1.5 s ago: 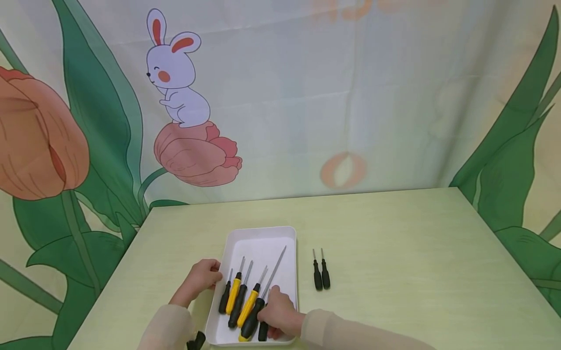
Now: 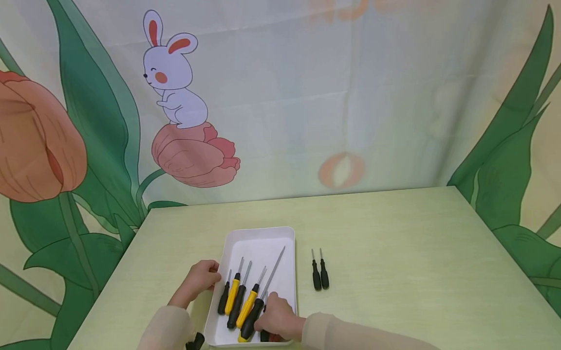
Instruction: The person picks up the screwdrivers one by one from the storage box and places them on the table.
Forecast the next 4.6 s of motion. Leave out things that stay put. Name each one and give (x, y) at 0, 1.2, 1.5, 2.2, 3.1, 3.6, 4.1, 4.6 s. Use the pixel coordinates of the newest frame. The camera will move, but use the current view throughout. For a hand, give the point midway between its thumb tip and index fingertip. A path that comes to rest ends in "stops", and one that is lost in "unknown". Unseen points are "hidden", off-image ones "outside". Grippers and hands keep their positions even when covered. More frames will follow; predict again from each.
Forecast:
small black screwdriver: (264, 332) (265, 326) (265, 317) (273, 293) (288, 284) (300, 279) (312, 273) (323, 268)
right hand: (258, 303) (258, 297) (258, 293) (266, 280) (281, 272) (291, 267) (301, 262) (311, 257)

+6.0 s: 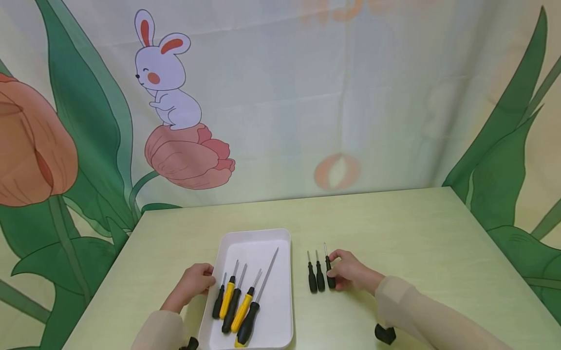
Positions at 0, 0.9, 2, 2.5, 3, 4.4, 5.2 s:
right hand: (316, 257) (315, 260) (315, 261) (316, 260) (314, 252) (272, 268) (256, 286)

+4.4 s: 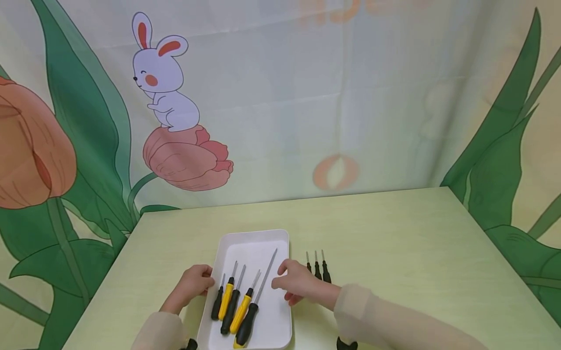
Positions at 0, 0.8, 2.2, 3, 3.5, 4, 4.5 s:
right hand: (270, 269) (254, 287) (250, 297) stops

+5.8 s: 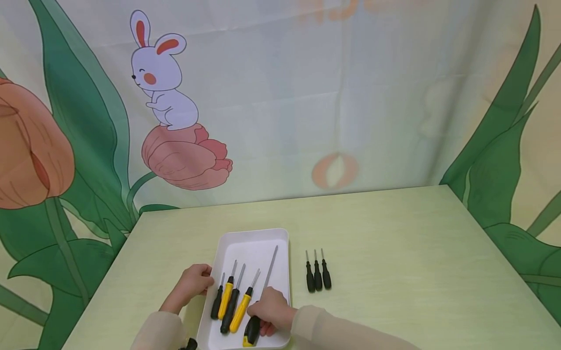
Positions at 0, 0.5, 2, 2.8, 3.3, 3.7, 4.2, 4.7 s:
long black screwdriver with yellow cap: (260, 303) (259, 300) (259, 287) (274, 268) (287, 259) (299, 252) (313, 249) (324, 248)
right hand: (252, 300) (252, 295) (254, 279) (267, 262) (279, 253) (290, 246) (302, 243) (311, 244)

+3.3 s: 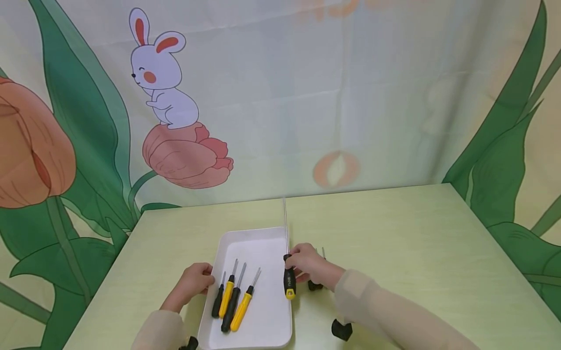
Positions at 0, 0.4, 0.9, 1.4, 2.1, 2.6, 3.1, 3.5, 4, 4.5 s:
long black screwdriver with yellow cap: (288, 258) (300, 251) (314, 249) (325, 247) (332, 249) stops
right hand: (280, 252) (291, 245) (303, 242) (312, 243) (319, 245) stops

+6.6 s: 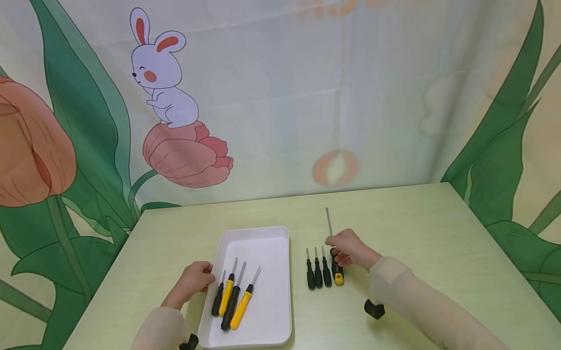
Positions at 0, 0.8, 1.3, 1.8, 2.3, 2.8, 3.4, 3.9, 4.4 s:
right hand: (317, 236) (301, 244) (291, 248) (282, 253) (272, 260) (265, 266) (258, 272) (254, 278) (250, 280)

